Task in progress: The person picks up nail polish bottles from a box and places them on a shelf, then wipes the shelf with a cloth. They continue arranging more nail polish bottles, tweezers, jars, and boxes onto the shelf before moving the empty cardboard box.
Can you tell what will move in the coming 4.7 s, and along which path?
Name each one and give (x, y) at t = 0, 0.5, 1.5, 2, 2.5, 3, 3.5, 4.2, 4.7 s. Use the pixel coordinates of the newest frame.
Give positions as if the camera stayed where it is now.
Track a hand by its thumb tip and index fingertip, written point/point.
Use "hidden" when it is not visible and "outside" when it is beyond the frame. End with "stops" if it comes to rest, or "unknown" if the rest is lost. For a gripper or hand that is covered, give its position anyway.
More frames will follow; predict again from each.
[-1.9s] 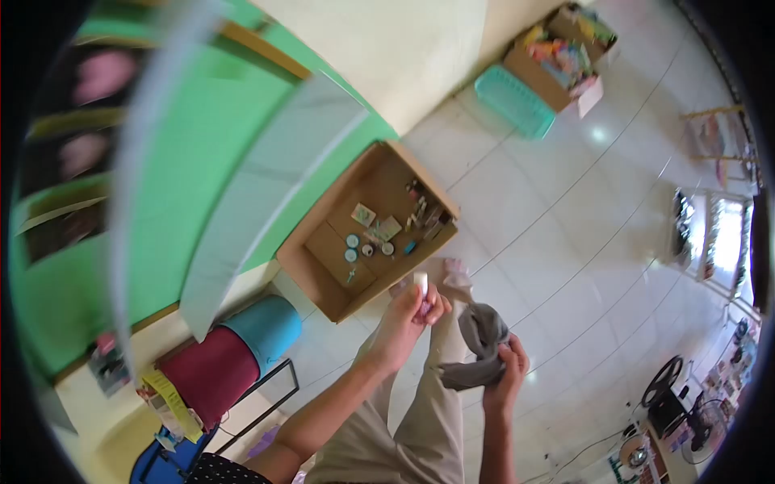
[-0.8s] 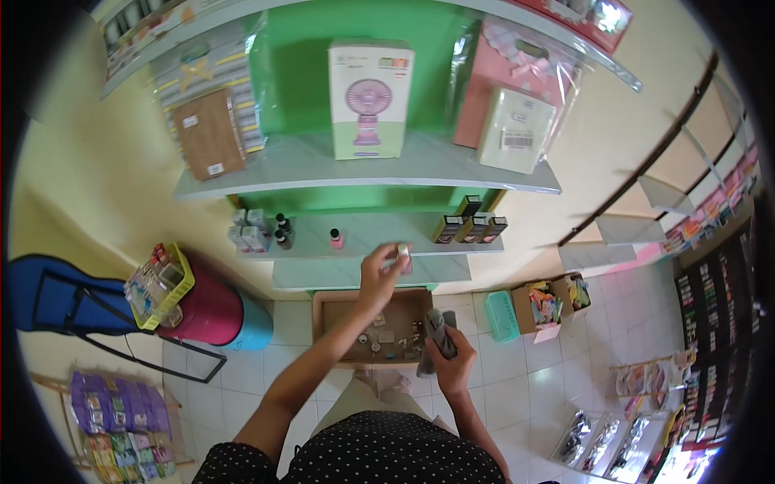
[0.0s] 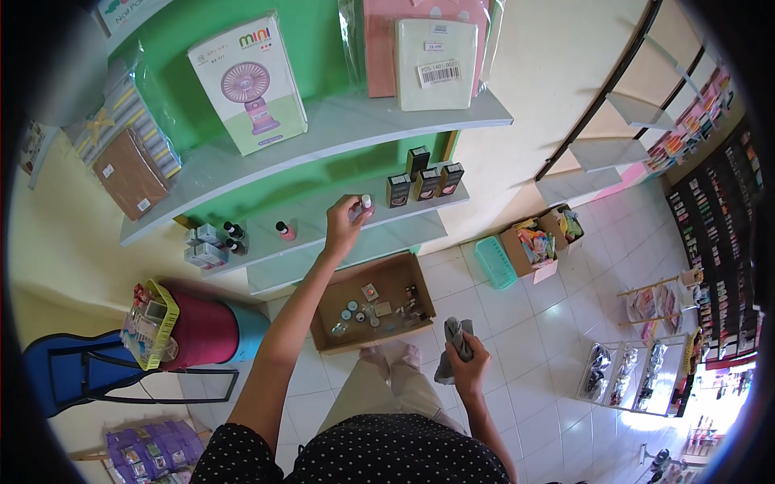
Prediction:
gray cloth: (455, 345) (461, 351) (425, 392) (437, 374) (449, 324) (391, 328) (458, 369) (462, 368) (464, 367)
yellow nail polish with white cap: hidden hidden hidden (412, 318) (439, 319) (358, 324) (352, 191) (363, 191) (363, 191)
left hand: (371, 214)/(366, 199) (374, 309)/(364, 291) (398, 314)/(395, 312) (411, 314)/(412, 317) (439, 324)/(439, 315) (365, 330)/(360, 317) (351, 189)/(348, 184) (360, 194)/(363, 179) (383, 460)/(417, 435)
right hand: (449, 346)/(459, 334) (460, 349)/(467, 343) (429, 388)/(430, 391) (444, 371)/(441, 371) (438, 333)/(445, 327) (380, 348)/(386, 329) (459, 361)/(464, 369) unknown

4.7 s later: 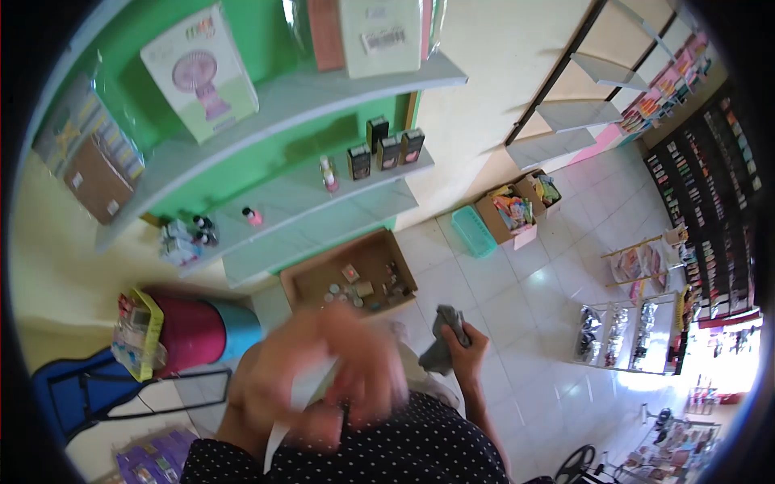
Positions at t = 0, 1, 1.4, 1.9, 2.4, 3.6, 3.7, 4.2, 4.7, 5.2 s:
gray cloth: (446, 335) (441, 317) (422, 345) (417, 365) (416, 369) (395, 333) (404, 338) (431, 343) (428, 341) (444, 343)
lilac nail polish with white cap: hidden hidden hidden hidden (381, 286) (303, 214) (301, 193) (310, 188) stops
left hand: (332, 429)/(375, 401) (432, 289)/(423, 292) (379, 299)/(370, 308) (382, 288)/(376, 290) (380, 280)/(383, 284) (305, 213)/(304, 205) (304, 192)/(302, 186) (315, 188)/(308, 179) (320, 196)/(312, 184) (333, 281)/(320, 263)
right hand: (446, 328)/(451, 329) (431, 320)/(436, 321) (422, 338)/(426, 340) (418, 360)/(421, 364) (418, 363)/(421, 369) (398, 322)/(399, 312) (409, 325)/(410, 316) (442, 326)/(442, 320) (439, 323)/(440, 317) (458, 330)/(453, 329)

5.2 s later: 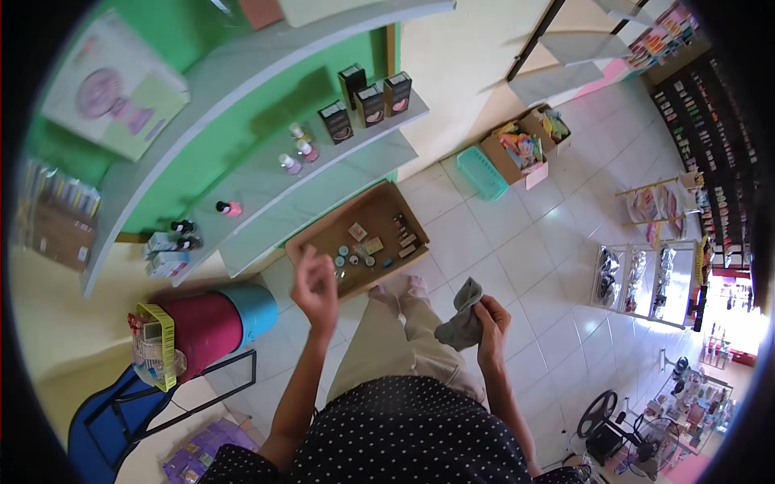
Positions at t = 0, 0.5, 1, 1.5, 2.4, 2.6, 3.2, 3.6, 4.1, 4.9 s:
gray cloth: (463, 318) (386, 340) (368, 327) (369, 336) (413, 301) (387, 314) (442, 328) (445, 326) (448, 323) (407, 338)
pale nail polish with white cap: hidden hidden hidden (401, 237) (391, 298) (352, 311) (263, 143) (277, 140) (278, 142) hidden
left hand: (329, 265)/(311, 248) (389, 251)/(389, 246) (400, 239)/(399, 236) (402, 242)/(398, 242) (407, 309)/(397, 297) (365, 319)/(359, 309) (274, 144)/(264, 147) (288, 145)/(276, 143) (290, 145)/(279, 140) (391, 275)/(384, 274)
right hand: (477, 303)/(471, 301) (392, 331)/(387, 334) (378, 329)/(374, 329) (373, 335)/(370, 334) (418, 310)/(414, 292) (391, 313)/(386, 301) (457, 312)/(455, 302) unknown

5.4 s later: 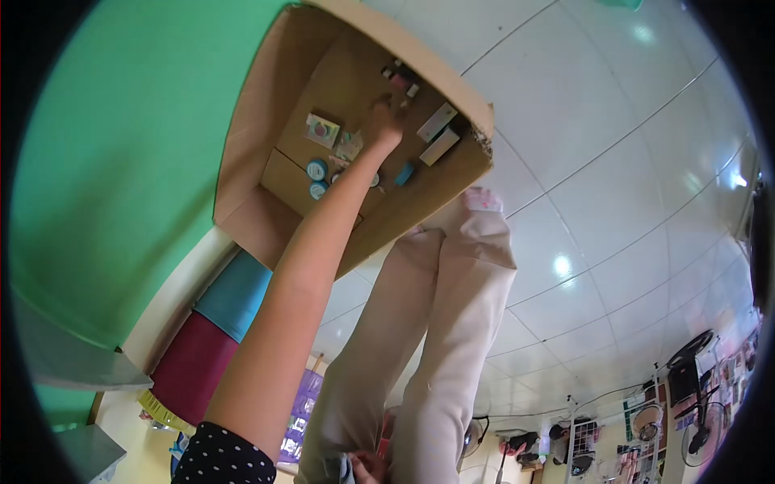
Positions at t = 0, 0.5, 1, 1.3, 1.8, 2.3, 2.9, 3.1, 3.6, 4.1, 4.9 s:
gray cloth: (344, 469) (345, 472) outside hidden hidden hidden hidden hidden hidden hidden hidden
beige nail polish with white cap: hidden (402, 109) outside hidden hidden hidden hidden hidden hidden hidden hidden
left hand: (405, 109)/(391, 97) (410, 120)/(399, 120) unknown
right hand: (356, 443)/(351, 442) (361, 443)/(355, 442) outside unknown

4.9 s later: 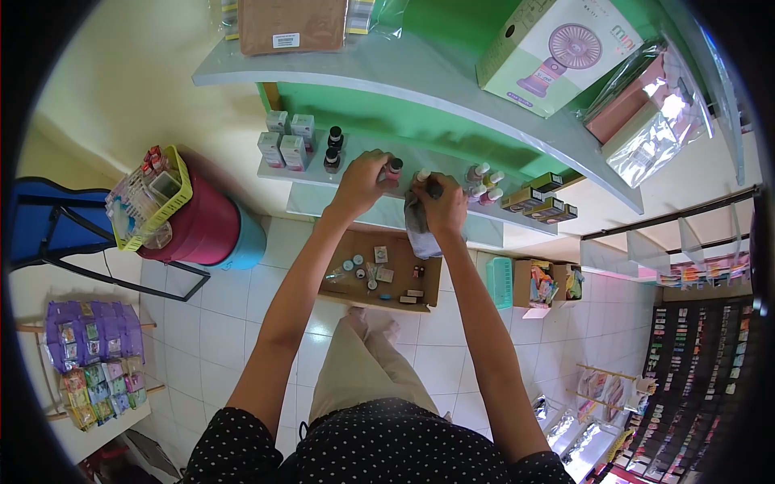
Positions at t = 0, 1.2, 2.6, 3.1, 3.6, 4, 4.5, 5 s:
gray cloth: (419, 226) (414, 373) hidden hidden (356, 354) (442, 370) (485, 386) (484, 389)
dusty rose nail polish with black cap: hidden hidden hidden hidden (433, 285) (458, 346) (510, 359) (495, 270)
dark nail polish with black cap: hidden hidden hidden hidden (425, 289) (461, 356) (495, 356) (496, 354)
left hand: (393, 184)/(392, 166) (408, 318)/(413, 300) (406, 272)/(405, 264) (420, 275)/(419, 271) (425, 293)/(421, 290) (459, 360)/(458, 352) (482, 364)/(483, 347) (438, 206)/(435, 210)
right hand: (414, 189)/(429, 177) (414, 354)/(421, 344) unknown

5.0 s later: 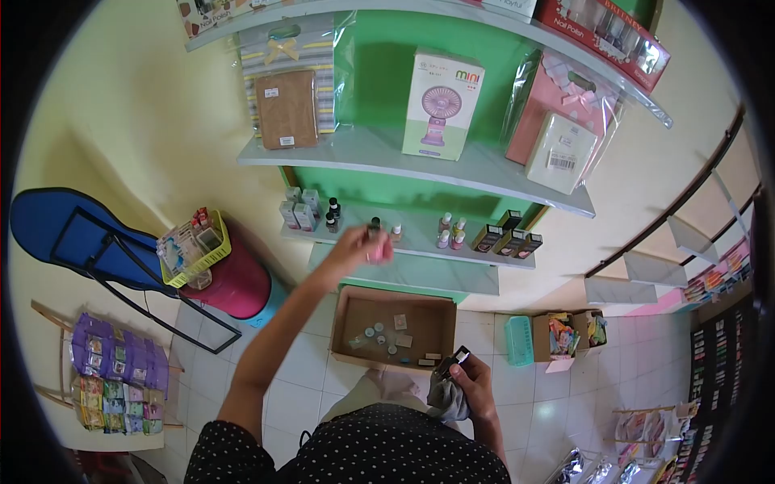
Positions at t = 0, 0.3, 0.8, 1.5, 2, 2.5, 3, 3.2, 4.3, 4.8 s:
gray cloth: (447, 392) (448, 401) (452, 404) (451, 402) (422, 390) (433, 376) (469, 396) (473, 399) (473, 399) (465, 394)
dusty rose nail polish with black cap: (378, 243) (382, 188) (385, 207) stops
dark nail polish with black cap: (455, 359) (464, 374) (470, 380) (469, 376) (435, 353) (436, 356) (417, 208) (415, 212) (403, 219) (403, 219)
left hand: (386, 237)/(389, 243) (392, 193)/(393, 193) (387, 216)/(393, 208) (373, 212)/(384, 197) (430, 364)/(431, 351) (433, 360)/(434, 349) (421, 208)/(417, 200) (415, 216)/(412, 208) (370, 204)/(380, 194) (332, 205)/(338, 195)
right hand: (450, 367)/(446, 361) (457, 379)/(453, 374) (463, 384)/(459, 380) (461, 380)/(457, 379) (421, 366)/(431, 359) (455, 348)/(464, 327) (504, 376)/(498, 369) (506, 381)/(502, 373) (507, 380)/(500, 374) (498, 373)/(491, 369)

